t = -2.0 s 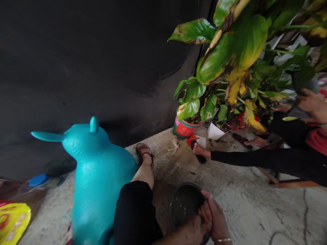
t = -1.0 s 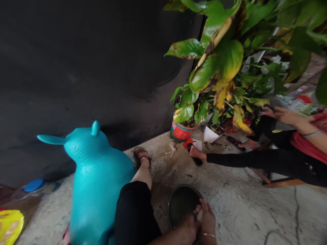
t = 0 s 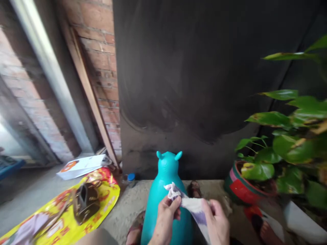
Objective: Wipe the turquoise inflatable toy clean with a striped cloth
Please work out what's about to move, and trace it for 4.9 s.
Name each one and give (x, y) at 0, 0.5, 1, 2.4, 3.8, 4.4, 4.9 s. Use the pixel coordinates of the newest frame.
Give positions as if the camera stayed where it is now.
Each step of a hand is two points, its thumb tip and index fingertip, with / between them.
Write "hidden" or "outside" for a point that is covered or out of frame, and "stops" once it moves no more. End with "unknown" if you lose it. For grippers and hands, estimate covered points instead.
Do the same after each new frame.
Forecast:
white cloth with purple stripes: (190, 204) (167, 214) (169, 214) (169, 215) (168, 212) (166, 220) (164, 202)
left hand: (182, 196)/(181, 202) (155, 207)/(152, 217) (161, 226)/(160, 209) (149, 242)/(151, 242) (162, 224)/(158, 209) (160, 235)/(157, 218) (157, 208)/(154, 197)
right hand: (203, 201)/(205, 206) (173, 230)/(175, 227) (180, 210)/(176, 214) (188, 235)/(187, 232) (171, 221)/(175, 207) (170, 233)/(176, 211) (165, 202)/(170, 189)

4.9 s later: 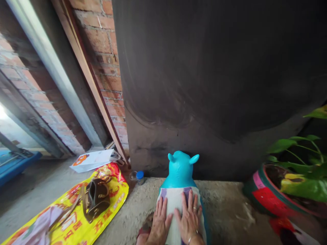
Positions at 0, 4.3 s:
left hand: (169, 214)/(165, 200) (175, 217)/(176, 203)
right hand: (178, 209)/(183, 194) (190, 196)/(195, 188)

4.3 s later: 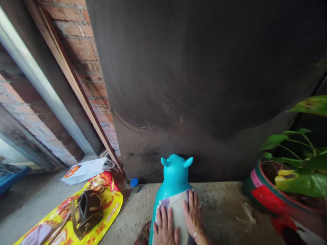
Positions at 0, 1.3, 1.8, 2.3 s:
white cloth with purple stripes: (177, 212) (179, 215) (177, 220) (175, 231)
left hand: (170, 227)/(170, 212) (176, 232)/(177, 213) (170, 240)/(168, 219) (165, 244)/(161, 225)
right hand: (185, 203)/(190, 193) (186, 205)/(193, 199) (185, 224)/(193, 214) (179, 227)/(188, 213)

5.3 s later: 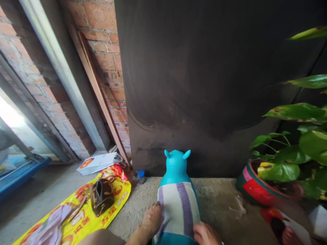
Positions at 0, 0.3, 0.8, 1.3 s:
white cloth with purple stripes: (177, 210) (175, 201) (175, 194) (176, 210)
left hand: (160, 219)/(164, 210) (172, 213)/(167, 199) (174, 199)/(168, 187) (172, 222)/(169, 210)

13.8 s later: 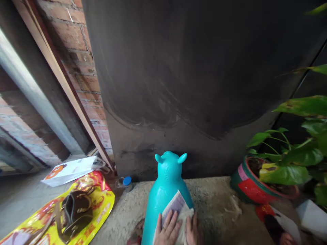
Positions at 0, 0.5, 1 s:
white cloth with purple stripes: (177, 216) (176, 219) (171, 222)
left hand: (179, 238)/(181, 222) (174, 243)/(172, 223) outside/(167, 225)

